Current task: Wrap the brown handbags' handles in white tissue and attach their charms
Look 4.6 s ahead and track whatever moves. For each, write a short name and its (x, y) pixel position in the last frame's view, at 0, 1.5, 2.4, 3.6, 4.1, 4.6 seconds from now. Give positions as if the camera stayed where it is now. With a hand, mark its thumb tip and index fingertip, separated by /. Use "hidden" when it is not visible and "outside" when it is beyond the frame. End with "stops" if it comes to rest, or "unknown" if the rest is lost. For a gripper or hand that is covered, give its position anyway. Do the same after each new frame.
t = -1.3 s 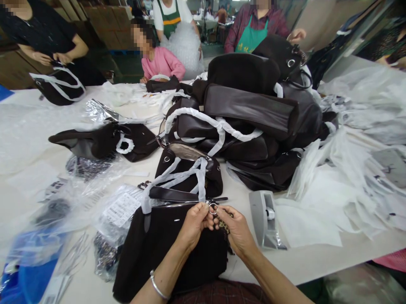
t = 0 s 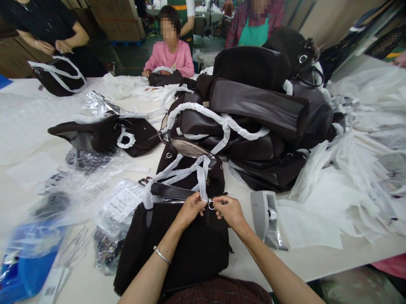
beaded bag charm with metal ring: (214, 208) (215, 238) (206, 246) hidden hidden (200, 254)
left hand: (208, 201)/(208, 201) (210, 227)/(215, 230) (211, 239)/(211, 239) unknown
right hand: (212, 203)/(212, 202) (214, 240)/(218, 234) (209, 264)/(205, 257) (304, 256)/(302, 239) (301, 239)/(294, 229) unknown

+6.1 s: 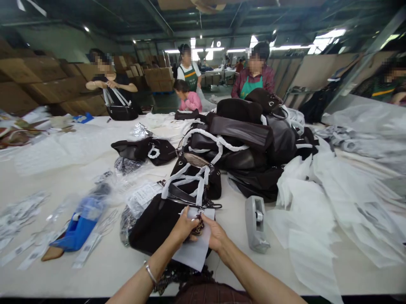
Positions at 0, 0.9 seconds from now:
beaded bag charm with metal ring: (197, 227) (192, 242)
left hand: (201, 218)/(188, 206) (183, 227)/(182, 227)

